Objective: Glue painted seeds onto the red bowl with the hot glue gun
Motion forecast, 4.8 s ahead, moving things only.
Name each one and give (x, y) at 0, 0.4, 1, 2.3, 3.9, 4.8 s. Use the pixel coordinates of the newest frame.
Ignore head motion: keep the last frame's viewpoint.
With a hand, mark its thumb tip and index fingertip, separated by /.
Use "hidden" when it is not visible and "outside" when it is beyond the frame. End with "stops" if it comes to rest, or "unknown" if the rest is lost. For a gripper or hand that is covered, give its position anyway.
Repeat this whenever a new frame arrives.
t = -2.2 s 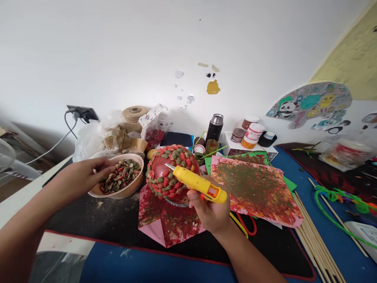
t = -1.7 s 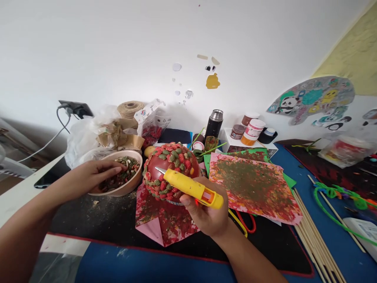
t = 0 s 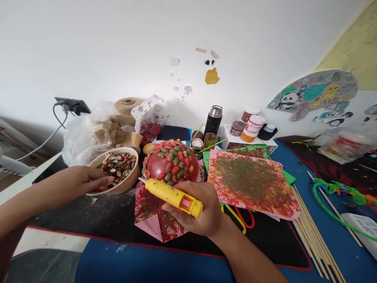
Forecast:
yellow hot glue gun: (173, 197) (170, 199) (168, 201) (162, 205) (167, 202) (163, 207)
left hand: (112, 179)/(101, 188) (121, 180)/(118, 185) (116, 171)/(120, 164) (130, 177)/(136, 163) (120, 165)/(123, 160) unknown
right hand: (159, 209)/(170, 197) (157, 210)/(168, 198) (155, 215)/(167, 199) (153, 218)/(164, 203) (155, 216)/(166, 200) (153, 218)/(164, 203)

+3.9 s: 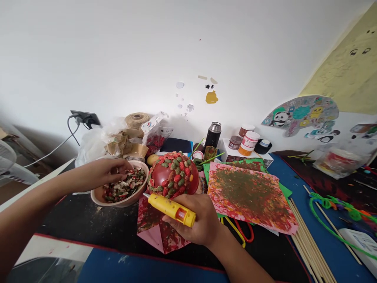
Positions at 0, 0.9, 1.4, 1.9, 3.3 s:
yellow hot glue gun: (171, 209) (168, 214) (165, 216) (165, 218) (174, 210)
right hand: (160, 221)/(170, 208) (159, 224)/(168, 210) (158, 229)/(167, 212) (160, 230)/(167, 213) (162, 223)/(173, 208)

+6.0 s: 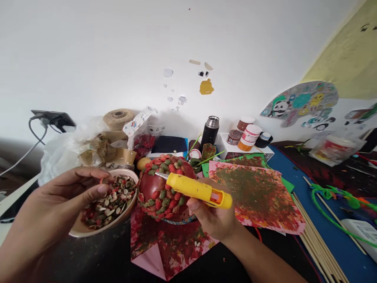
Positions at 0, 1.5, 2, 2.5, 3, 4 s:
yellow hot glue gun: (197, 190) (186, 212) (185, 214) (181, 218) (187, 207) (177, 219)
left hand: (105, 182)/(108, 175) (95, 197)/(99, 198) unknown
right hand: (187, 202)/(187, 209) (172, 225)/(179, 216) (170, 224)/(179, 218) (167, 236)/(175, 218) (177, 225)/(182, 215) (165, 238)/(175, 222)

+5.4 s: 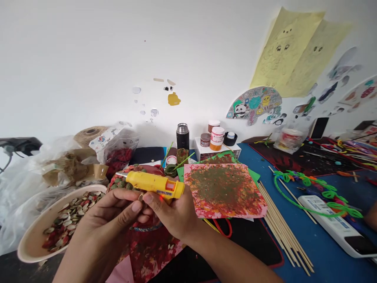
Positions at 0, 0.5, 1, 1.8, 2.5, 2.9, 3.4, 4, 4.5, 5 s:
yellow hot glue gun: (154, 183) (154, 184) (151, 189) (146, 196) stops
green painted seed shell: hidden (122, 202) (104, 193) (98, 196) (102, 196) (103, 196) (103, 196) (103, 196) (102, 197) (99, 197)
right hand: (135, 196)/(135, 190) (133, 199)/(137, 193) (136, 203)/(137, 203) (126, 215)/(135, 210) (130, 208)/(134, 208) (130, 209)/(131, 208) (130, 209)/(130, 208) (130, 208)/(134, 209) (132, 208)/(134, 206) (132, 208)/(136, 209)

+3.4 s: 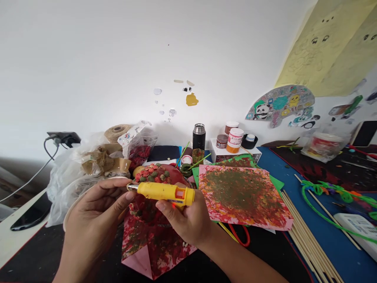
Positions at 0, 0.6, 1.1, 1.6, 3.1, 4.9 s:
green painted seed shell: (130, 187) (130, 188) (129, 188) (126, 188) (121, 187) (127, 207)
left hand: (135, 191)/(126, 182) (136, 191)/(126, 182) (135, 192)/(126, 182) (132, 191)/(122, 181) (128, 190)/(116, 181) (124, 211)/(124, 203)

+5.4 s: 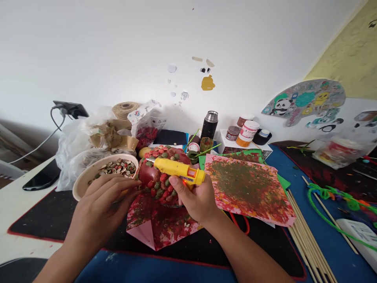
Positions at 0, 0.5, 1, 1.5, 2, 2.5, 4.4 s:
yellow hot glue gun: (178, 170) (175, 173) (173, 174) (171, 176) (171, 177) (171, 178) (190, 171)
left hand: (138, 190)/(141, 185) (139, 190)/(145, 184) (136, 188)/(143, 182) (138, 188)/(140, 185) (126, 185)/(130, 182) (135, 188)/(140, 185) unknown
right hand: (166, 176)/(164, 180) (164, 180)/(164, 183) (162, 182)/(164, 184) (161, 184)/(165, 190) (161, 184)/(166, 191) (160, 186)/(165, 189) (175, 177)/(177, 179)

